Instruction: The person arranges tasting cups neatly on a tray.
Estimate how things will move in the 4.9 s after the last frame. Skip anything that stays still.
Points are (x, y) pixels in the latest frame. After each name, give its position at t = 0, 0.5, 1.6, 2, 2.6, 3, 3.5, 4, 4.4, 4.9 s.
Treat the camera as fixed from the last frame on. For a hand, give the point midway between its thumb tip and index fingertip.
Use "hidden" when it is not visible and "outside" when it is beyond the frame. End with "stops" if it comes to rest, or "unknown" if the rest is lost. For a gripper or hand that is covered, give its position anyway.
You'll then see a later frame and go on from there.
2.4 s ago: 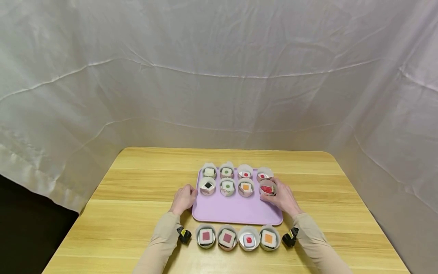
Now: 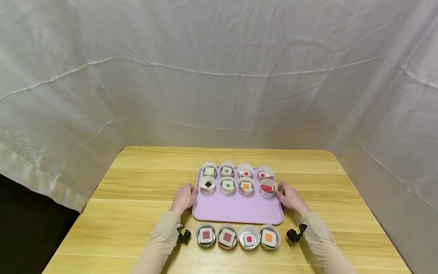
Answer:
clear cup with maroon-centered sushi: (206, 236) (206, 236) (206, 236) (206, 236) (206, 236) (206, 236) (206, 236) (206, 235) (206, 235) (205, 227)
left hand: (197, 192) (198, 191) (197, 196) (196, 210) (205, 233) (209, 238) (210, 240) (210, 240) (209, 239) (209, 232)

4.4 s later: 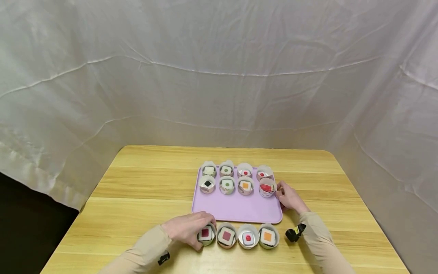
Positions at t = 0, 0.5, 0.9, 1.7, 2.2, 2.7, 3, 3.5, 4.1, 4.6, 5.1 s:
clear cup with maroon-centered sushi: (205, 234) (205, 226) (203, 216) (203, 201) stops
left hand: (209, 238) (208, 231) (206, 220) (207, 203) (209, 202) (210, 203) (209, 202) (208, 201) (208, 201) (210, 203) (214, 201)

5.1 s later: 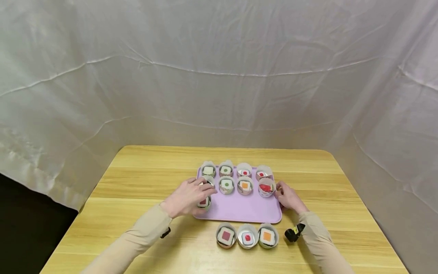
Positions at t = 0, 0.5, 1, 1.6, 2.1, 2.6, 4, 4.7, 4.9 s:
clear cup with maroon-centered sushi: (226, 236) (226, 236) (226, 236) (226, 236) (226, 236) (226, 236) (226, 210) (227, 202) (226, 203)
left hand: (213, 201) (218, 207) (223, 219) (224, 233) (229, 238) (230, 240) (230, 212) (232, 203) (232, 203)

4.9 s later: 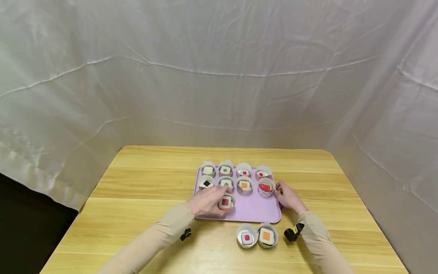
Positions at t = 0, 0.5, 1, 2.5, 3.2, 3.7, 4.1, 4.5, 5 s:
left hand: (231, 203) (230, 205) (229, 205) (230, 202) (214, 177) (195, 174) (194, 180) (197, 183) (197, 184)

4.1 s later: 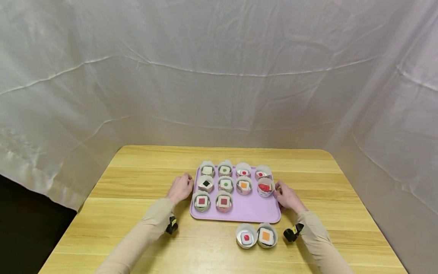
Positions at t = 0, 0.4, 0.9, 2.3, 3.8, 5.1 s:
right hand: (276, 192) (276, 192) (276, 192) (265, 185) (239, 243) (242, 237)

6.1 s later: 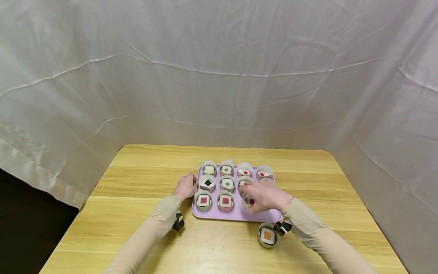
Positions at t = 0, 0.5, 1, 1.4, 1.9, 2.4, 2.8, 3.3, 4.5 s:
right hand: (247, 203) (245, 200) (245, 203) (246, 203) (247, 201) (247, 200) (246, 200) (245, 200) (257, 201)

